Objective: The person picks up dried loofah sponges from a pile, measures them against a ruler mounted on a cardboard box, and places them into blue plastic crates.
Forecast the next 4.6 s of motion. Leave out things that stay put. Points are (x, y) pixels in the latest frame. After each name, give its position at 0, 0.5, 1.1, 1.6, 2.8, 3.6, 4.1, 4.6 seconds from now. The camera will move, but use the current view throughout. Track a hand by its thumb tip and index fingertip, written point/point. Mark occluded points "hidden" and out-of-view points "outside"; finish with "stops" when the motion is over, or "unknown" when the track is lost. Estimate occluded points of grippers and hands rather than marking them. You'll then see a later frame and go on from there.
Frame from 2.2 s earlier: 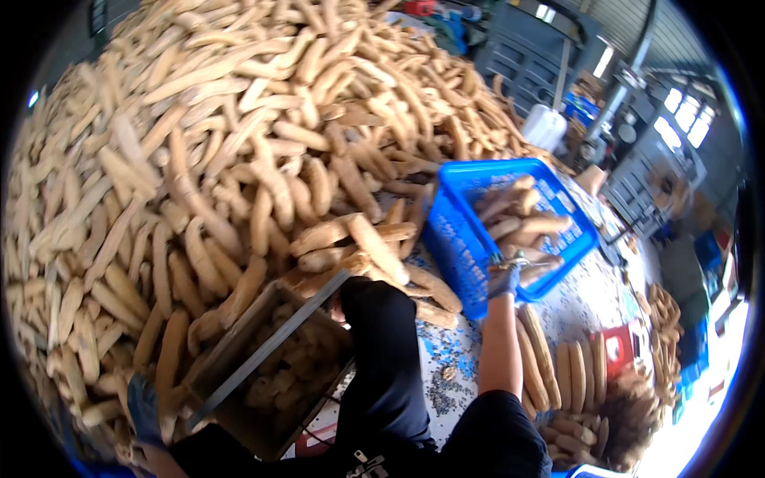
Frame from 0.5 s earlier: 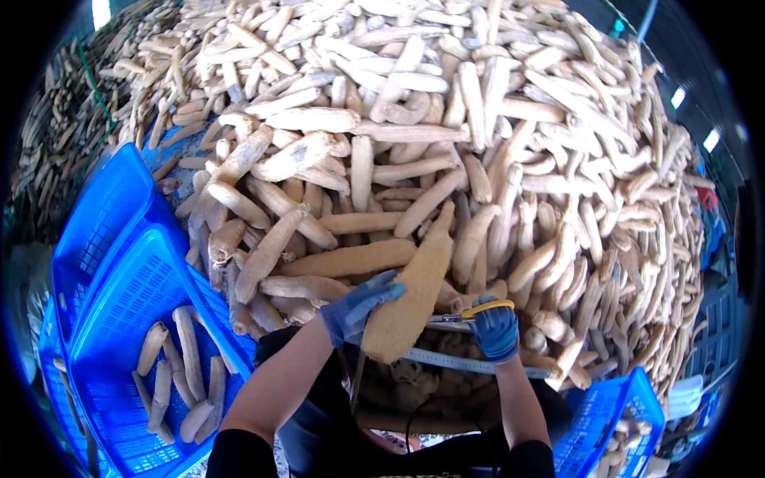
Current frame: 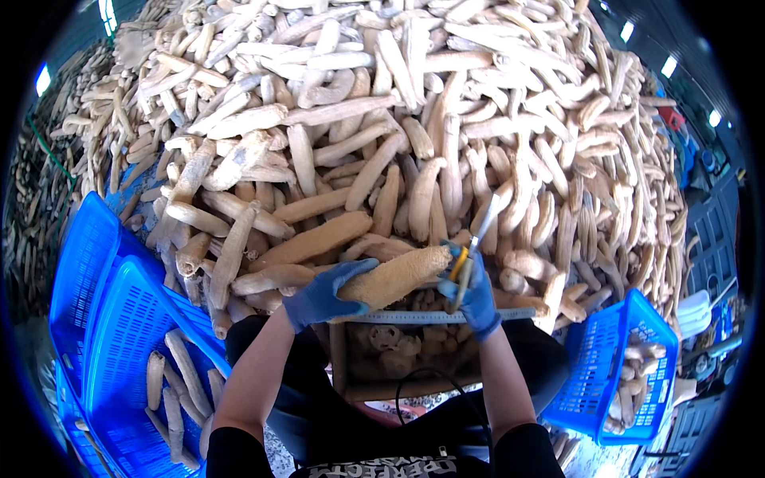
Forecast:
yellow-handled scissors: (469, 253) (503, 292) hidden outside (348, 172) (502, 255) (485, 274) (491, 313)
plump tan loofah: (392, 278) (419, 299) hidden hidden hidden hidden hidden hidden
pale cream loofah: hidden hidden hidden hidden hidden (393, 241) (386, 275) (367, 296)
left hand: (367, 308)/(372, 260) (367, 316)/(376, 266) (446, 263)/(449, 260) (379, 225)/(385, 226) (313, 227)/(319, 219) (374, 270)/(372, 232) (383, 294)/(393, 259) (366, 298)/(380, 276)
right hand: (438, 282)/(453, 250) (486, 296)/(487, 294) unknown

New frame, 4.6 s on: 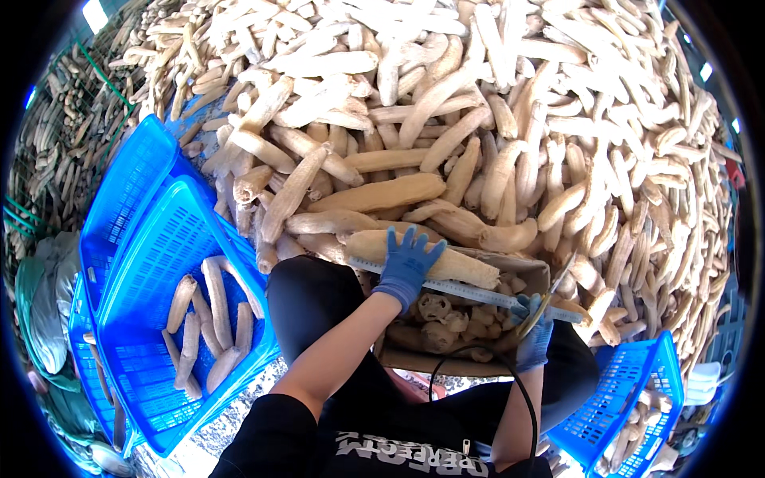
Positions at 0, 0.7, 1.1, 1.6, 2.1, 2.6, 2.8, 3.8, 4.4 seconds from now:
yellow-handled scissors: (540, 305) (476, 317) (484, 332) (497, 363) (544, 373) hidden hidden (456, 172) (474, 253)
pale cream loofah: (423, 258) (436, 253) (447, 270) (457, 286) (559, 319) hidden hidden hidden hidden
long rough pale loofah: hidden hidden hidden hidden hidden hidden hidden (450, 189) (403, 162)
left hand: (421, 261)/(441, 240) (423, 275)/(440, 235) (434, 286)/(463, 257) (443, 304)/(477, 273) (568, 283)/(562, 295) (531, 256)/(531, 253) (501, 237)/(499, 238) (424, 193)/(427, 187) (415, 174)/(400, 153)
right hand: (536, 300)/(533, 294) (454, 333)/(480, 319) (468, 334)/(473, 337) (493, 359)/(483, 362) (529, 385)/(533, 370) outside outside (448, 179)/(460, 187) (470, 276)/(491, 257)

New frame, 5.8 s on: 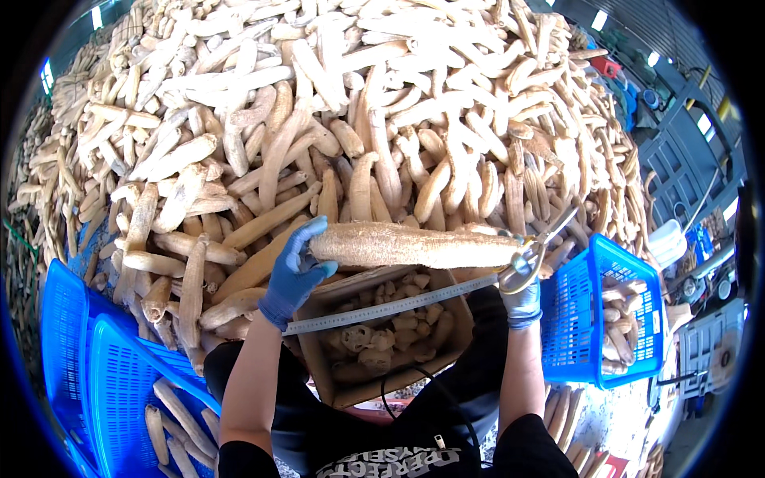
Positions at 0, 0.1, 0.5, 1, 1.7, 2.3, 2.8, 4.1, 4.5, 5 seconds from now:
yellow-handled scissors: (534, 249) (542, 253) (532, 249) (505, 245) (442, 264) (429, 269) hidden (351, 217) (382, 180) (403, 213)
long rough pale loofah: (416, 246) (424, 247) (420, 221) (195, 158) (114, 291) (124, 314) (96, 433) hidden hidden hidden
long tapered tan loofah: (327, 196) (327, 196) (327, 196) (327, 196) (327, 196) (327, 196) (327, 196) (327, 196) (340, 158) (309, 197)
left hand: (337, 267)/(324, 223) (345, 272)/(333, 228) (336, 257)/(336, 236) (206, 266)/(181, 252) (142, 382)/(146, 360) (167, 393)/(143, 390) outside/(128, 469) (214, 242)/(223, 236) (227, 243)/(236, 237) (217, 240)/(255, 238)
right hand: (517, 259)/(519, 239) (521, 264)/(524, 240) (525, 251)/(518, 242) (499, 244)/(488, 241) (442, 251)/(432, 256) (427, 262)/(418, 270) (338, 250)/(336, 260) (356, 222)/(367, 211) (383, 193)/(397, 182) (403, 231)/(402, 219)

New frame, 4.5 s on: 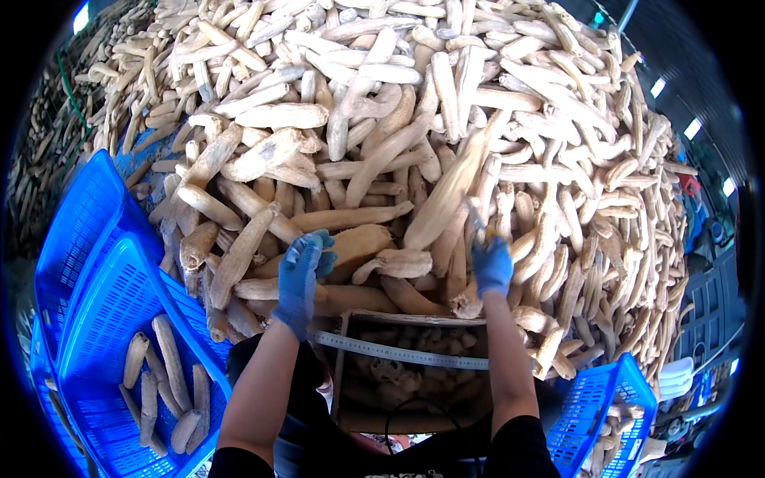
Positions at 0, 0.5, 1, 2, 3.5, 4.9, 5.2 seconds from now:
yellow-handled scissors: (480, 233) (496, 281) (541, 314) (566, 328) (515, 384) (454, 379) (461, 381)
long tapered tan loofah: (448, 194) (415, 226) (465, 265) (483, 300) (410, 317) (420, 327) (425, 330)
left hand: (315, 239)/(325, 235) (307, 232)/(343, 244) (377, 306)/(379, 277) (395, 310)/(396, 273) (385, 331)/(396, 292) (378, 341)/(391, 308) (380, 342)/(397, 314)
right hand: (476, 247)/(493, 241) (489, 297)/(492, 285) (555, 310)/(537, 304) (571, 318)/(569, 310) (510, 380)/(504, 372) (431, 387)/(449, 376) (447, 382)/(448, 381)

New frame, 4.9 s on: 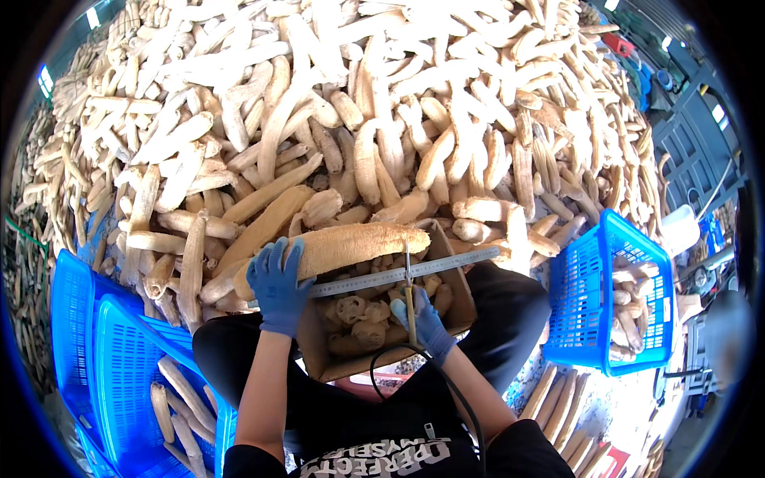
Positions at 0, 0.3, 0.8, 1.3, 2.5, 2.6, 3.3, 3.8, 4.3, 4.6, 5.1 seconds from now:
yellow-handled scissors: (409, 293) (416, 292) (418, 310) (433, 287) (363, 254) (364, 249) (372, 218) (386, 246) (388, 256) (356, 254) (368, 310)
long tapered tan loofah: (335, 250) (337, 250) (335, 270) (325, 274) (153, 391) (159, 417) (163, 438) stops
curved rough loofah with a dark tip: (320, 207) (320, 207) (320, 207) (320, 207) (320, 207) (320, 207) (320, 207) (302, 219) (272, 207) (273, 218) (286, 257)
left hand: (309, 281)/(297, 243) (311, 281)/(304, 246) (312, 297)/(317, 262) (312, 296)/(312, 271) (162, 410)/(159, 393) (157, 402)/(153, 387) (194, 250)/(205, 239) (263, 232)/(290, 230) (246, 252)/(275, 225) (240, 257)/(253, 224) (209, 260)/(226, 228)
right hand: (387, 309)/(403, 291) (399, 297)/(403, 296) (407, 312)/(403, 324) (424, 290)/(413, 288) (362, 227)/(359, 240) (363, 236)/(366, 245) (370, 235)/(389, 213) (383, 252)/(387, 230) (370, 281)/(376, 262) (331, 292)/(341, 270) (365, 292)/(368, 273)

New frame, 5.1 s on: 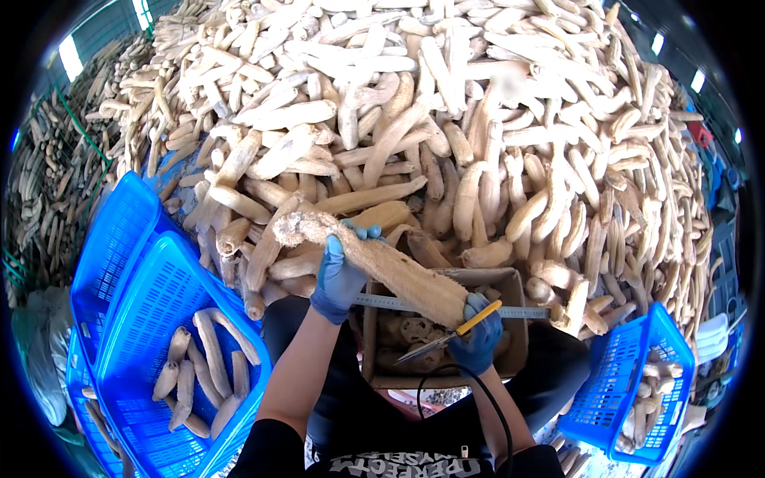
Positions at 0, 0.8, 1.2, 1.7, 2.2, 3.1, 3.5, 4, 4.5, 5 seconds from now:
yellow-handled scissors: (454, 335) (489, 308) (493, 312) (609, 346) (640, 350) (428, 190) (484, 234) (473, 251) (577, 210) (623, 264)
curved rough loofah with a dark tip: (377, 263) (450, 247) (429, 244) (585, 275) hidden hidden hidden hidden hidden hidden
wide flat golden loofah: (373, 219) (373, 219) (373, 219) (373, 219) (373, 219) (359, 198) (416, 172) (437, 148) (505, 205) (562, 250)
left hand: (328, 243)/(352, 220) (423, 268)/(435, 256) (450, 287)/(443, 264) (425, 266)/(431, 264) (330, 195)/(339, 190) (262, 201)/(267, 192) (360, 206)/(362, 198) (390, 242)/(372, 212) (411, 263)/(411, 233) (428, 280)/(444, 276)
right hand: (456, 318)/(468, 302) (484, 316)/(465, 308) (464, 331)/(471, 308) (614, 342)/(606, 332) (650, 347)/(640, 345) (432, 201)/(431, 196) (485, 246)/(481, 244) (475, 267)/(471, 261) (552, 207)/(563, 192) (632, 255)/(626, 229)

